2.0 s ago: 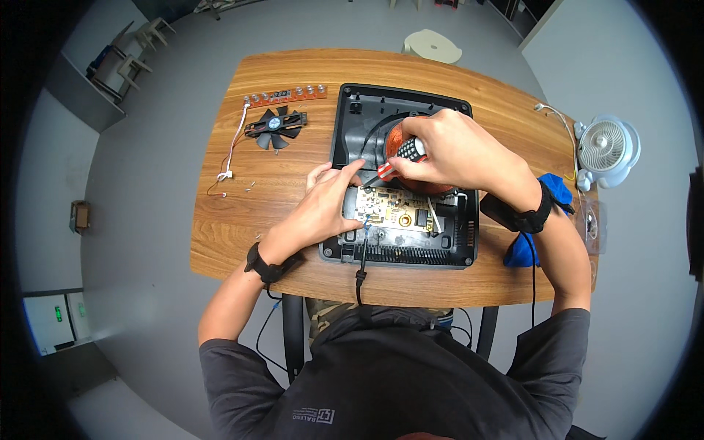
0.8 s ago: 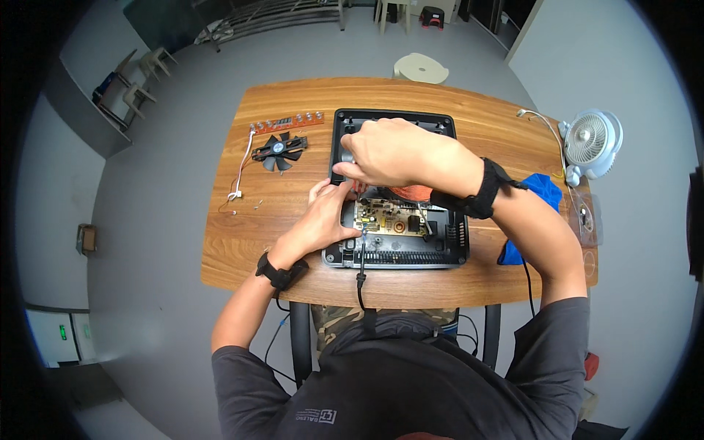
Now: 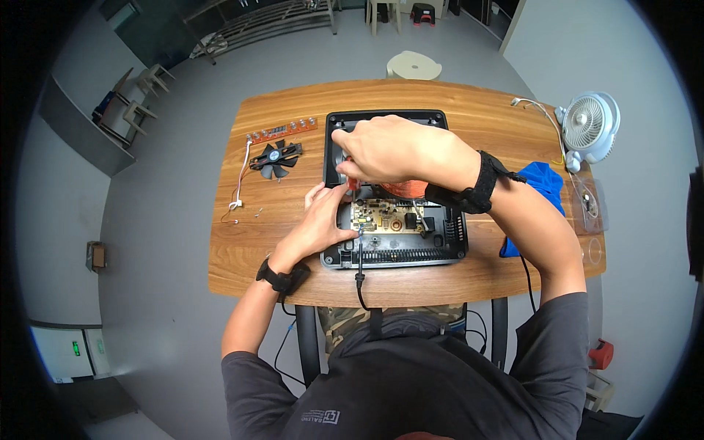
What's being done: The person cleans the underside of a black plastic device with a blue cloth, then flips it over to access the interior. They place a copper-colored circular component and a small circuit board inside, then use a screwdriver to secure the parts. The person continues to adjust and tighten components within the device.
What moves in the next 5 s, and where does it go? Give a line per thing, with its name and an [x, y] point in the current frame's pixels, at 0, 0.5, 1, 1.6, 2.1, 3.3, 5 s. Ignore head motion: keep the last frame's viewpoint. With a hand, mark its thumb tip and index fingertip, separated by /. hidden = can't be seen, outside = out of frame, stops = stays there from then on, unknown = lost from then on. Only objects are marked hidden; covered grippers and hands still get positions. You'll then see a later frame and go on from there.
flag-pattern screwdriver: [352, 180] [352, 184] [350, 187] [342, 166] [355, 167] [346, 171] [353, 172]
right hand: [343, 168]/[358, 147] [330, 170]/[340, 153] [340, 174]/[350, 147] [340, 180]/[358, 159] [348, 172]/[359, 149] [340, 180]/[355, 158] [347, 178]/[366, 157]

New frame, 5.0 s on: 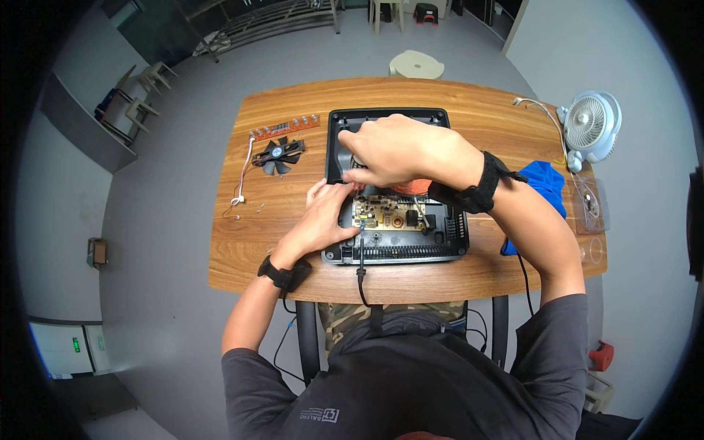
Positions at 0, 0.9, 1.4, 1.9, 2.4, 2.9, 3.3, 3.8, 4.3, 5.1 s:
flag-pattern screwdriver: [356, 167] [372, 162] [419, 165] [476, 175] [483, 186] [481, 187] [485, 192] stops
round copper induction coil: [410, 187] [410, 187] [410, 187] [410, 187] [417, 164] [414, 162] [415, 163] [414, 160] [397, 182] [398, 188]
left hand: [357, 229]/[355, 188] [349, 214]/[348, 174] [383, 168]/[384, 162] [438, 155]/[456, 131] [386, 201]/[415, 139] [389, 201]/[411, 140] [387, 203]/[411, 143] [389, 203]/[405, 140] [384, 226]/[383, 157] [371, 187]/[368, 161]
right hand: [350, 173]/[369, 153] [373, 154]/[389, 137] [435, 165]/[440, 154] [475, 190]/[484, 185] [478, 196]/[485, 194] [471, 194]/[486, 197] [465, 164]/[471, 151] [455, 162]/[451, 151] [439, 167]/[433, 156] [437, 171]/[433, 159]

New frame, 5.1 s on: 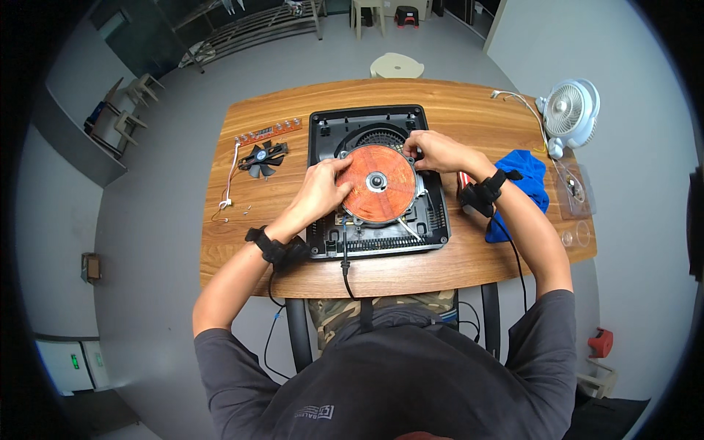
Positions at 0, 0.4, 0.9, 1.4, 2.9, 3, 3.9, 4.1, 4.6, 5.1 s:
flag-pattern screwdriver: [463, 179] [463, 179] [463, 179] [463, 179] [463, 179] [463, 179] [463, 178] [463, 178] [469, 153] [396, 182]
small metal screw: hidden hidden hidden hidden hidden hidden hidden hidden [264, 193] [313, 185]
left hand: [351, 184]/[347, 159] [350, 203]/[344, 168] [347, 208]/[340, 175] [343, 212]/[338, 178] [328, 195]/[326, 175] [292, 187]/[291, 173] [246, 213]/[245, 209] [244, 211]/[242, 209] [261, 196]/[260, 192] [314, 193]/[313, 186]
right hand: [416, 165]/[411, 154] [413, 168]/[405, 158] [412, 170]/[404, 160] [412, 174]/[406, 165] [420, 170]/[410, 163] [422, 163]/[411, 153] [459, 185]/[477, 180] [458, 183]/[473, 184] [469, 166]/[475, 158] [416, 192]/[409, 175]

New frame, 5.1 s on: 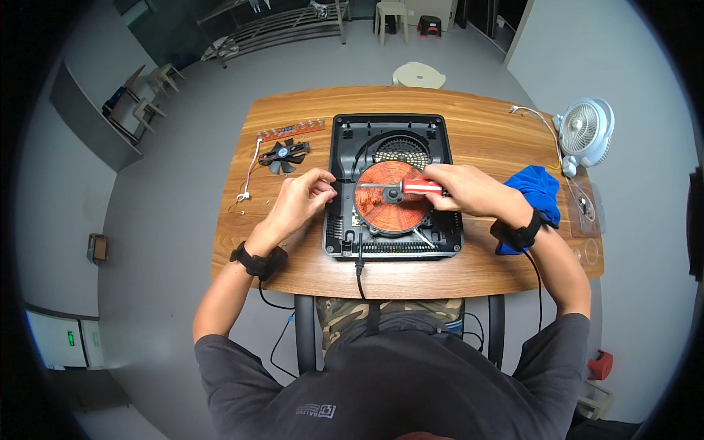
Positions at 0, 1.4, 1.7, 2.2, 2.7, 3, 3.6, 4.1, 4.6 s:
flag-pattern screwdriver: [416, 187] [420, 188] [410, 185] [398, 197] [386, 200] [382, 200] [376, 203] [366, 197] hidden
small metal screw: [333, 185] [366, 208] [380, 221] hidden hidden hidden hidden hidden hidden
left hand: [333, 192]/[333, 186] [365, 212]/[369, 201] [379, 227]/[382, 210] [363, 216]/[375, 204] [363, 217]/[374, 207] [363, 217]/[374, 208] [362, 219]/[368, 214] [359, 220]/[362, 213] [361, 219]/[365, 207]
right hand: [433, 199]/[428, 182] [434, 194]/[433, 171] [420, 179]/[416, 153] [402, 203]/[397, 170] [391, 210]/[385, 178] [386, 211]/[383, 179] [372, 207]/[383, 189] [355, 204]/[378, 185] [353, 202]/[368, 183]

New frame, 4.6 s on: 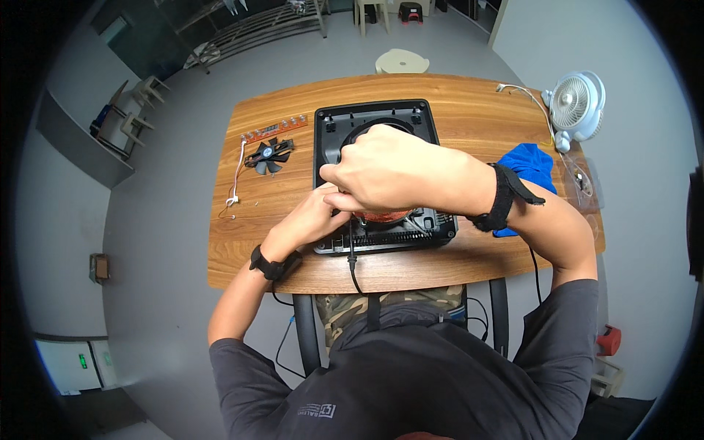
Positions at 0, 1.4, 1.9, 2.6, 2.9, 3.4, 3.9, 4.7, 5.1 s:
small metal screw: [257, 203] [257, 203] [257, 203] [257, 203] [257, 203] [257, 203] [257, 203] [257, 203] [266, 192]
left hand: [350, 212]/[353, 200] [347, 215]/[352, 198] [351, 211]/[355, 194] [353, 214]/[355, 195] [353, 217]/[356, 195] [354, 212]/[353, 193] [351, 209]/[353, 193] [308, 195]/[319, 184] [252, 193]/[254, 184]
right hand: [336, 197]/[350, 176] [338, 216]/[347, 195] [336, 224]/[347, 205] [337, 228]/[344, 204] [336, 223]/[346, 205] [339, 224]/[348, 207] [339, 226]/[343, 208] [344, 234]/[342, 210] [341, 189]/[346, 158]

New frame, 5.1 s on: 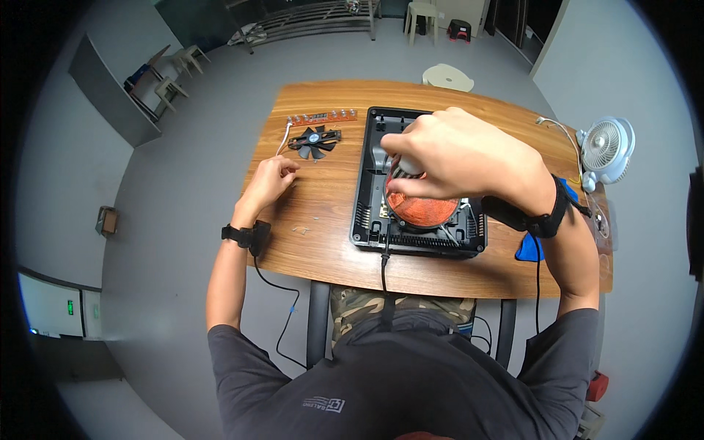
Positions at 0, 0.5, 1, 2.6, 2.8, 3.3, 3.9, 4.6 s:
flag-pattern screwdriver: [398, 176] [413, 164] [441, 140] [508, 155] [504, 156] [489, 157] [483, 155] [475, 148]
small metal screw: [309, 175] [325, 163] [341, 151] hidden hidden hidden hidden hidden
left hand: [291, 174]/[295, 165] [291, 182]/[292, 176] [332, 154]/[328, 154] [438, 210]/[447, 170] stops
right hand: [401, 183]/[409, 155] [414, 172]/[421, 147] [448, 142]/[455, 128] [521, 155]/[525, 145] [515, 160]/[519, 148] [499, 159]/[502, 145] [488, 154]/[497, 144] [476, 129]/[492, 124]

